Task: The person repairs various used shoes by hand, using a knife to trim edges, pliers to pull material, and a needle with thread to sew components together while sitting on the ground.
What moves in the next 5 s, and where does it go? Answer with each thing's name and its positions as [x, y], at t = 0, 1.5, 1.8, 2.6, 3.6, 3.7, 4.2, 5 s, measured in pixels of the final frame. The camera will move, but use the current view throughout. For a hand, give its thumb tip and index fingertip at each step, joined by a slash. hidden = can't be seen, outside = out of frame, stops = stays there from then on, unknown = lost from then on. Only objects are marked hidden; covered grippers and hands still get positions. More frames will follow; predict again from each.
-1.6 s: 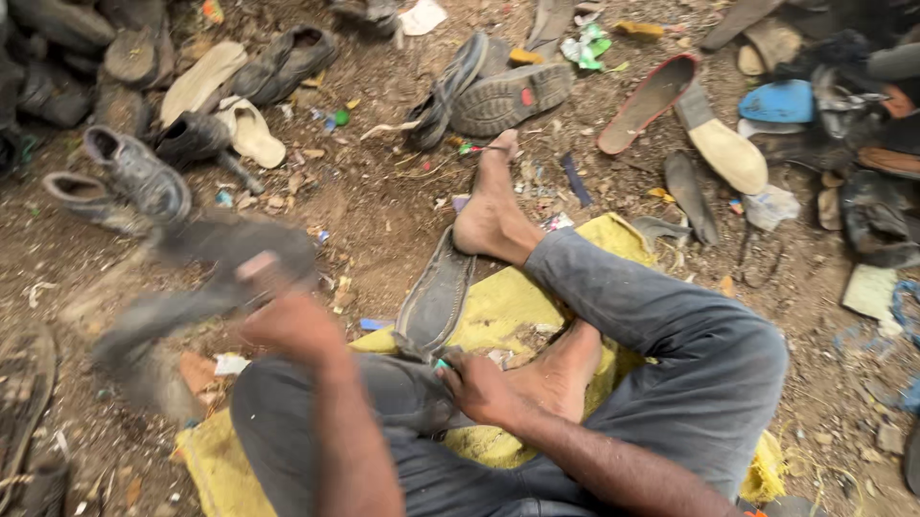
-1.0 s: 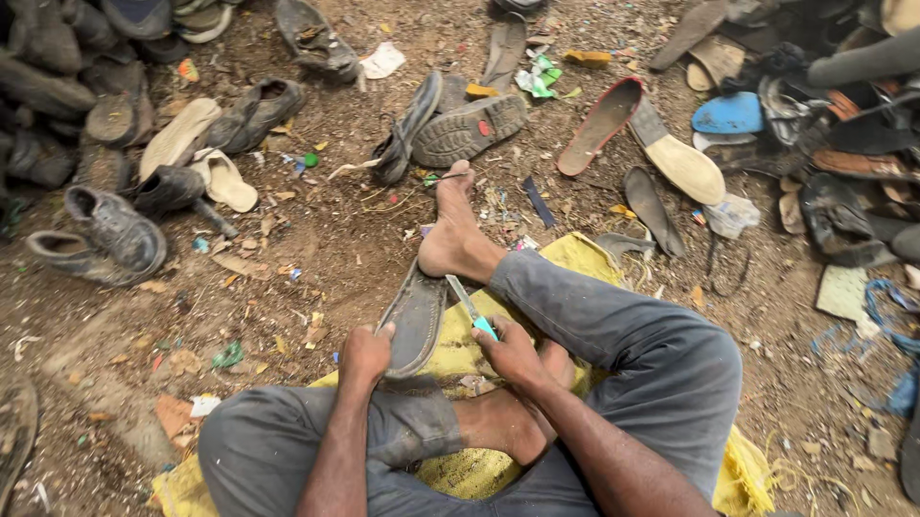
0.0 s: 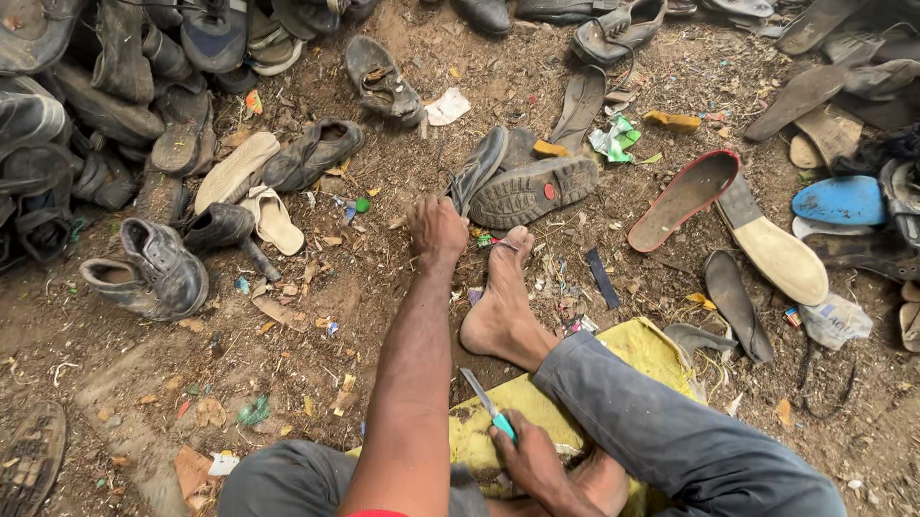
knife with teal handle: [492, 411] [422, 387] [432, 390] [430, 399] [503, 466] [514, 431] [532, 455] [477, 461]
black lace-up shoe with loose pale strip: [476, 172] [425, 348] [420, 348] [428, 357] [478, 375] [482, 374] [481, 380] [479, 388]
left hand: [464, 221]/[447, 210] [430, 412]/[408, 394] [420, 394]/[410, 395] [414, 387]/[408, 385] [511, 425]/[508, 422] [521, 424]/[520, 426] [482, 437]/[498, 422] [494, 452]/[488, 460]
right hand: [496, 427]/[501, 420] [431, 406]/[441, 402] [446, 418]/[450, 408] [426, 404]/[435, 418] [499, 489]/[507, 488] [507, 437]/[510, 442] [533, 478]/[532, 482] [471, 479]/[471, 486]

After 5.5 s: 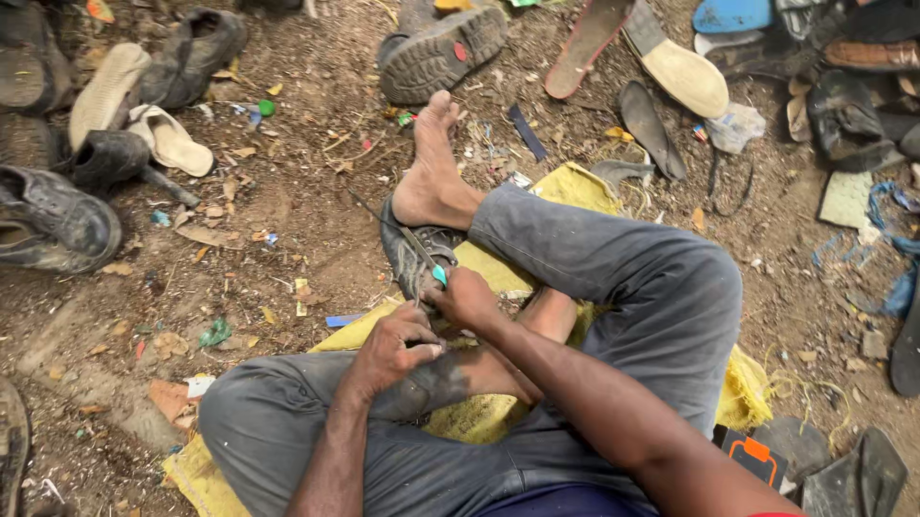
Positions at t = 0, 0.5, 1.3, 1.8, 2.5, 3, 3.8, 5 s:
knife with teal handle: [431, 264] [704, 112] [490, 291] [488, 294] [453, 310] [481, 317] [445, 300] [459, 299]
black lace-up shoe with loose pale strip: [420, 261] [413, 265] [430, 242] [441, 239] [437, 241] [446, 238] [371, 288] [398, 269]
left hand: [437, 351]/[438, 343] [421, 357]/[433, 327] [465, 284]/[459, 284] [485, 274]/[471, 265] [453, 234]/[450, 227] [444, 268]/[453, 262] [415, 237]/[405, 253] [417, 246]/[405, 236]
right hand: [429, 292]/[445, 284] [686, 155]/[694, 166] [485, 294]/[491, 299] [486, 300]/[487, 309] [445, 317]/[446, 331] [473, 318]/[473, 333] [444, 308]/[456, 328] [459, 301]/[478, 313]

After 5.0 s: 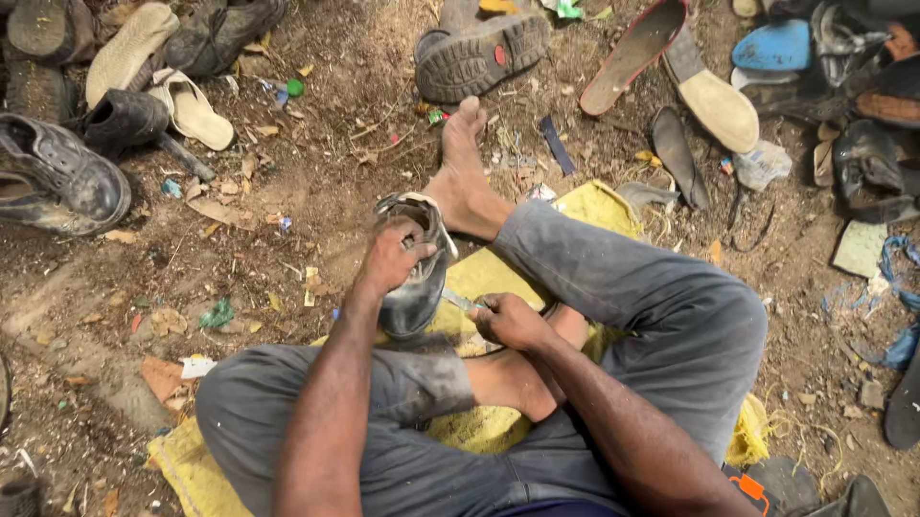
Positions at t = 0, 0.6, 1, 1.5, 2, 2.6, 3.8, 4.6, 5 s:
knife with teal handle: [471, 306] [491, 293] [478, 349] [452, 367] [476, 297] hidden [467, 322] [483, 290] [420, 290]
black lace-up shoe with loose pale strip: [413, 269] [422, 269] [431, 267] [430, 264] [413, 285] [411, 284] [345, 151] hidden hidden
worn brownish shoe sole: hidden hidden hidden hidden hidden hidden [440, 297] [338, 319] hidden
left hand: [436, 247]/[423, 236] [437, 239]/[426, 239] [438, 234]/[432, 237] [410, 224]/[410, 225] [387, 254]/[352, 221] [386, 262]/[368, 252] [436, 241]/[370, 208] [302, 336]/[306, 342] outside/[9, 344]
right hand: [472, 309]/[488, 323] [497, 305]/[503, 311] [476, 356]/[482, 360] [450, 380]/[454, 377] [486, 317]/[483, 306] [448, 301]/[444, 287] [480, 339]/[476, 332] [496, 308]/[487, 283] [431, 302]/[431, 277]

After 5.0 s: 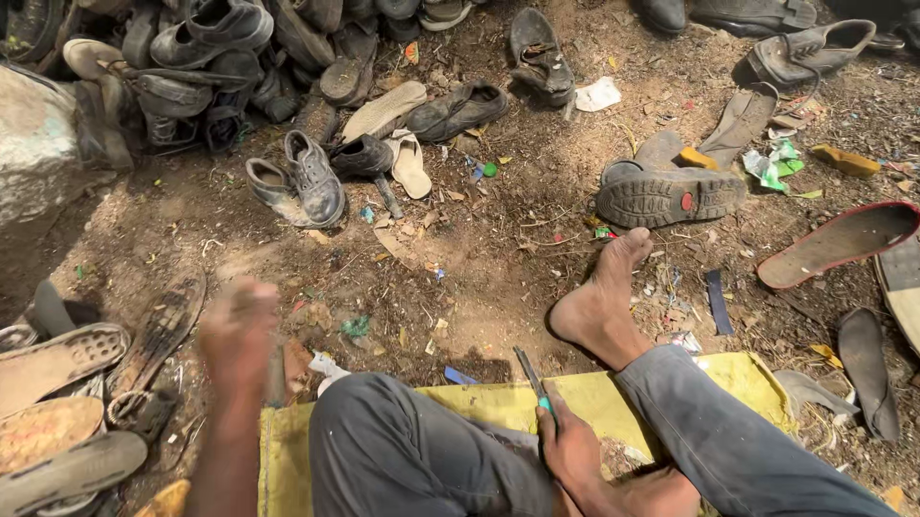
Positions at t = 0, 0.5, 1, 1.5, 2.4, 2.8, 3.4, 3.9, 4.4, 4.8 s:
knife with teal handle: [539, 392] [543, 399] [598, 363] [607, 391] [566, 427] [597, 399] [600, 381] [575, 383] [564, 381] [664, 413]
cream sandal with dark sole: [408, 164] [401, 146] [511, 329] [552, 398] [522, 438] [524, 384] [522, 367] [520, 375] [526, 388] [525, 384]
left hand: [256, 292]/[258, 298] [420, 169]/[393, 157] [494, 389]/[487, 357] [571, 401]/[552, 379] [560, 467]/[534, 452] [538, 364]/[528, 362] [533, 356]/[526, 342] [528, 362]/[535, 351] [537, 369]/[542, 364] [537, 353]/[540, 350]
right hand: [546, 409]/[552, 385] [549, 424]/[556, 396] [574, 372]/[569, 387] [585, 404]/[584, 387] [558, 425]/[550, 433] [591, 416]/[577, 396] [594, 399]/[591, 379] [576, 395]/[568, 367] [575, 398]/[559, 372] [580, 405]/[555, 370]

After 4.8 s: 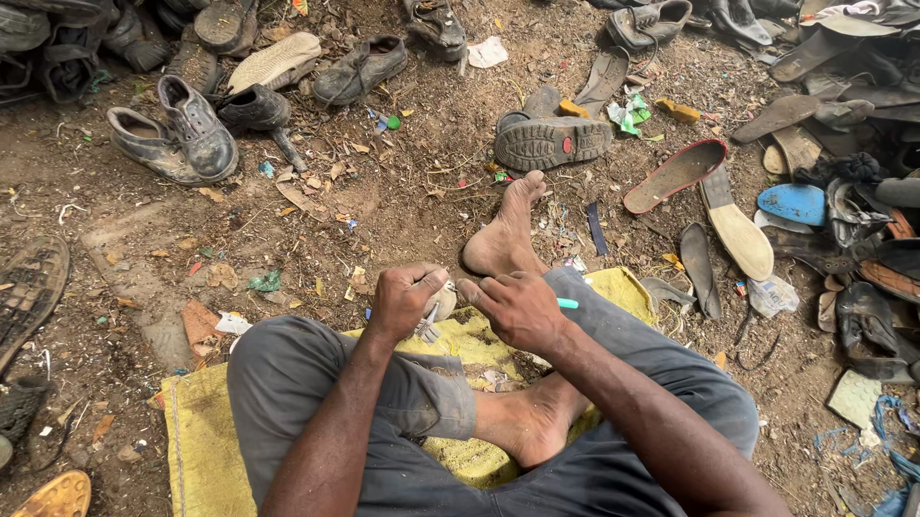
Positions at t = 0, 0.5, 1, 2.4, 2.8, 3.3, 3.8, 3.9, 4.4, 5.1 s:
knife with teal handle: [553, 302] [520, 309] [481, 295] [775, 357] [511, 405] [476, 339] [461, 356] [459, 354] [458, 359] [455, 338]
cream sandal with dark sole: [437, 303] [427, 300] [397, 311] [356, 262] [278, 271] hidden hidden hidden hidden hidden
dusty dark grey lace-up shoe: [198, 126] [198, 126] [198, 126] [198, 126] [198, 126] [198, 126] [208, 134] [242, 147] [400, 225] [400, 225]
dusty grey shoe with tan lining: [149, 145] [149, 145] [149, 145] [149, 145] [149, 145] [149, 145] [149, 145] [149, 145] [181, 168] [306, 252]
black leather shoe: [253, 111] [253, 111] [253, 111] [253, 111] [253, 111] [253, 111] [257, 131] [277, 137] [301, 148] [301, 148]
left hand: [445, 273]/[448, 273] [427, 266]/[432, 277] [400, 264]/[403, 282] [283, 226]/[298, 243] [241, 277]/[239, 281] [206, 203]/[179, 196] [236, 150]/[175, 130] [276, 170]/[223, 151] [165, 156]/[165, 144] [319, 262]/[299, 242]
right hand: [487, 311]/[462, 282] [442, 298]/[439, 273] [409, 301]/[413, 278] [677, 311]/[674, 314] [492, 342]/[487, 329] [463, 327]/[454, 323] [452, 374]/[446, 372] [452, 373]/[446, 371] [453, 377]/[447, 376] [452, 342]/[443, 352]

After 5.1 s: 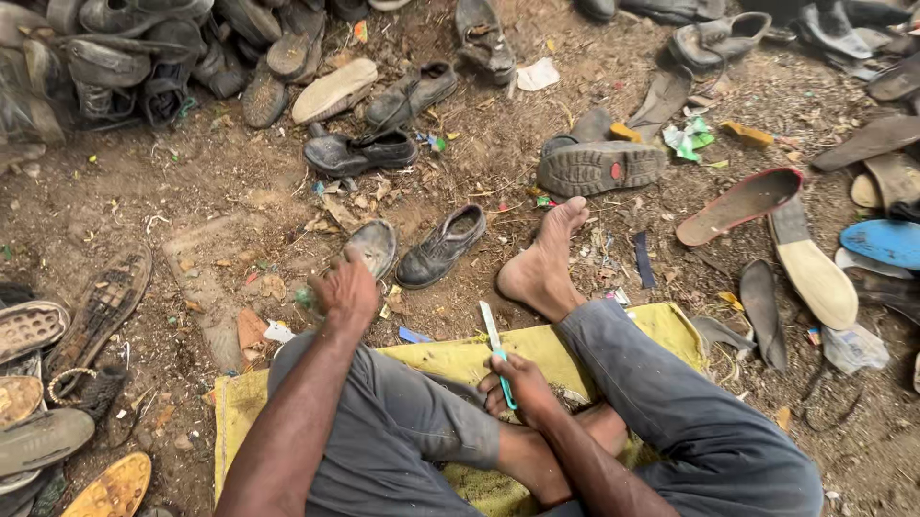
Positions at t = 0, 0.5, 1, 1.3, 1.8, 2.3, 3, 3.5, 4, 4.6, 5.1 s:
knife with teal handle: [499, 353] [533, 360] [539, 355] [544, 347] [525, 355] [492, 329] [502, 355] [464, 409] [546, 396] [532, 397] [536, 370]
dusty dark grey lace-up shoe: [441, 246] [458, 257] [467, 265] [460, 299] [491, 302] [496, 297] [496, 295] [505, 302] [531, 313] [545, 323] [560, 326]
left hand: [373, 272]/[356, 252] [460, 258]/[454, 244] [440, 261]/[440, 249] [431, 313]/[429, 295] [479, 323]/[468, 322] [477, 330]/[475, 329] [477, 316]/[470, 327] [500, 336]/[494, 337] [538, 358]/[526, 352] [562, 338]/[546, 347] [545, 302]/[548, 312]
right hand: [495, 358]/[486, 367] [530, 370]/[524, 364] [538, 367]/[532, 360] [541, 356]/[536, 346] [532, 364]/[533, 349] [502, 338]/[506, 339] [508, 363]/[510, 361] [469, 408]/[469, 402] [547, 403]/[543, 415] [534, 403]/[537, 406] [534, 376]/[533, 379]

